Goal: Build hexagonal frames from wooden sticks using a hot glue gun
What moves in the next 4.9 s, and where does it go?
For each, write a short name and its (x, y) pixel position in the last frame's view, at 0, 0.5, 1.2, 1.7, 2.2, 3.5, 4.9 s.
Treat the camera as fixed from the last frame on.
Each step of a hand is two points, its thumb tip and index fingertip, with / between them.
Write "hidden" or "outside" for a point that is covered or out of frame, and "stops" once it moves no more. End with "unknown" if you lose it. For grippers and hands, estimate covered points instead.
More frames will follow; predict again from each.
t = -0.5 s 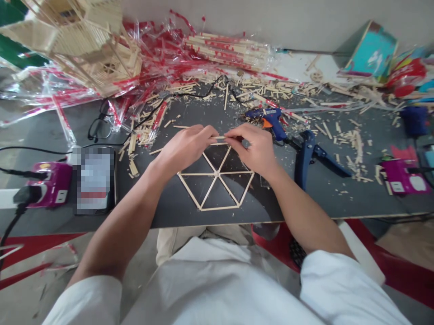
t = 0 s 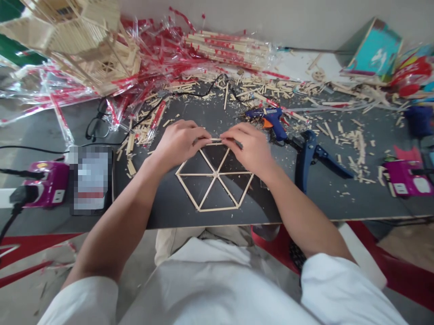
left hand: (209, 140)/(209, 139) (199, 132)/(200, 133) (202, 142)/(203, 143) (205, 144)/(203, 145) (205, 144)/(203, 146) (202, 144)/(199, 144) (199, 142)/(198, 145)
right hand: (224, 139)/(219, 141) (219, 142)/(216, 145) (220, 143)/(217, 145) (238, 133)/(233, 134) (231, 139)/(229, 141) (230, 140)/(228, 142) (232, 136)/(231, 140)

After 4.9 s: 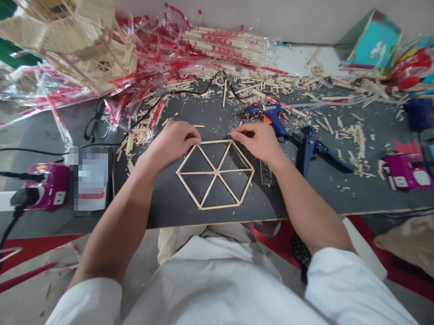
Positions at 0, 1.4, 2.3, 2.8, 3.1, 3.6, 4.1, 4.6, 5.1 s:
hexagonal wooden stick frame: (216, 172) (217, 176) (220, 120) (238, 116) (238, 111) (249, 103) (246, 102) (217, 135) (213, 173)
left hand: (199, 141)/(198, 143) (211, 135)/(202, 150) (174, 87)/(186, 97) (195, 111)/(195, 99) (194, 106)/(191, 99) (197, 116)/(200, 108) (194, 113)/(192, 106) (190, 99)/(192, 110) (213, 136)/(206, 143)
right hand: (232, 134)/(231, 137) (234, 146)/(239, 142) (262, 115)/(253, 119) (277, 97)/(266, 101) (280, 96)/(268, 98) (286, 94)/(275, 88) (288, 94)/(275, 92) (259, 130)/(255, 129) (267, 119)/(279, 111)

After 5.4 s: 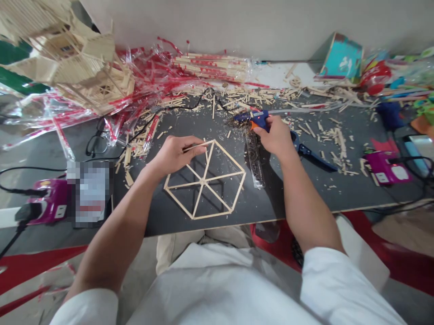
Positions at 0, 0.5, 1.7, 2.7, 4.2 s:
hexagonal wooden stick frame: (203, 181) (200, 178) (196, 177) (195, 177) (196, 172)
blue hot glue gun: (257, 119) (236, 120) (226, 126) (225, 126) (227, 123)
left hand: (205, 149)/(203, 149) (199, 142)/(198, 143) (198, 138)/(197, 142) (197, 138)/(198, 140) (191, 135)/(191, 136)
right hand: (255, 130)/(263, 122) (244, 122)/(246, 137) (234, 129)/(238, 142) (235, 129)/(238, 139) (238, 127)/(240, 141)

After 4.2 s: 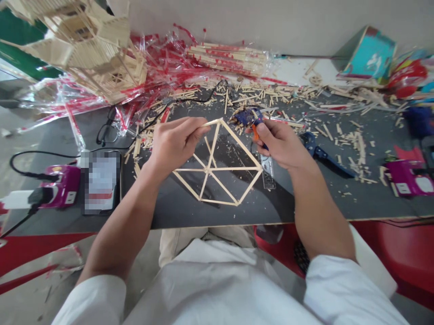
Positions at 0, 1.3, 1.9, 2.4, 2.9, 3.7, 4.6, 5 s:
hexagonal wooden stick frame: (209, 168) (211, 174) (211, 175) (209, 173) (222, 175) (220, 187) (218, 204) (219, 206)
blue hot glue gun: (250, 118) (246, 118) (241, 124) (242, 122) (262, 110) (267, 112) (264, 124) (264, 124)
short wooden stick: (210, 152) (210, 152) (210, 152) (210, 152) (210, 152) (210, 152) (214, 151) (224, 148)
left hand: (207, 129)/(206, 130) (215, 137)/(214, 137) (215, 137)/(214, 135) (212, 133)/(211, 134) (217, 139)/(212, 140) (212, 153)/(208, 164) (207, 179)/(201, 179) (212, 180)/(201, 180)
right hand: (258, 123)/(257, 139) (254, 124)/(253, 138) (248, 128)/(252, 143) (251, 126)/(250, 142) (260, 116)/(260, 131) (251, 130)/(267, 124) (218, 159)/(215, 159) (228, 152)/(226, 153)

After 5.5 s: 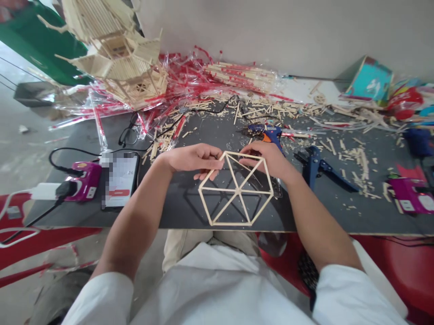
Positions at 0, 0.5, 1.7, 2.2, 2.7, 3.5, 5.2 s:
hexagonal wooden stick frame: (238, 190) (227, 188) (225, 180) (224, 180) (225, 182) stops
long wooden chopstick: hidden hidden (296, 136) (366, 101) (366, 114) (366, 150) (273, 146)
long wooden chopstick: hidden hidden (295, 137) (366, 103) (366, 116) (367, 153) (273, 148)
clear and red chopstick wrapper: hidden hidden (293, 135) (351, 108) (341, 128) (318, 171) (183, 67)
left hand: (228, 169)/(216, 172) (214, 169)/(202, 169) (211, 159)/(198, 165) (212, 159)/(198, 164) (212, 158)/(196, 161) (245, 160)/(242, 160) (182, 77)/(177, 76)
right hand: (241, 161)/(242, 157) (241, 170)/(248, 168) (295, 138)/(294, 136) (369, 94)/(372, 94) unknown

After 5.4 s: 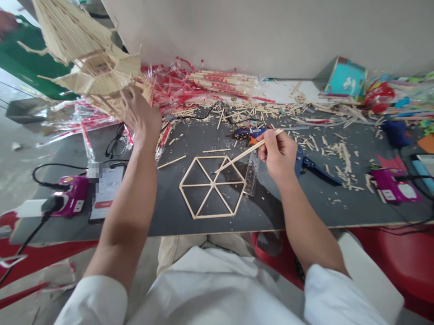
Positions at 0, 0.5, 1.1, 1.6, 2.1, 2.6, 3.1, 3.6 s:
long wooden chopstick: (250, 149) (246, 150) (237, 143) (222, 140) (213, 129) (224, 134) (227, 138) (198, 140)
long wooden chopstick: (250, 151) (246, 151) (237, 145) (222, 146) (215, 131) (225, 139) (226, 146) (227, 157)
left hand: (165, 103)/(148, 92) (193, 131)/(204, 127) (198, 151)/(203, 144) (194, 145)/(195, 148) (187, 142)/(188, 148) (195, 147)/(199, 151) (195, 148)/(200, 151) (191, 148)/(193, 147)
right hand: (268, 130)/(258, 142) (268, 130)/(259, 140) (256, 133)/(254, 139) (229, 157)/(234, 153) (233, 172)/(242, 173) (235, 156)/(241, 149) (248, 140)/(251, 143) (245, 154)/(243, 153)

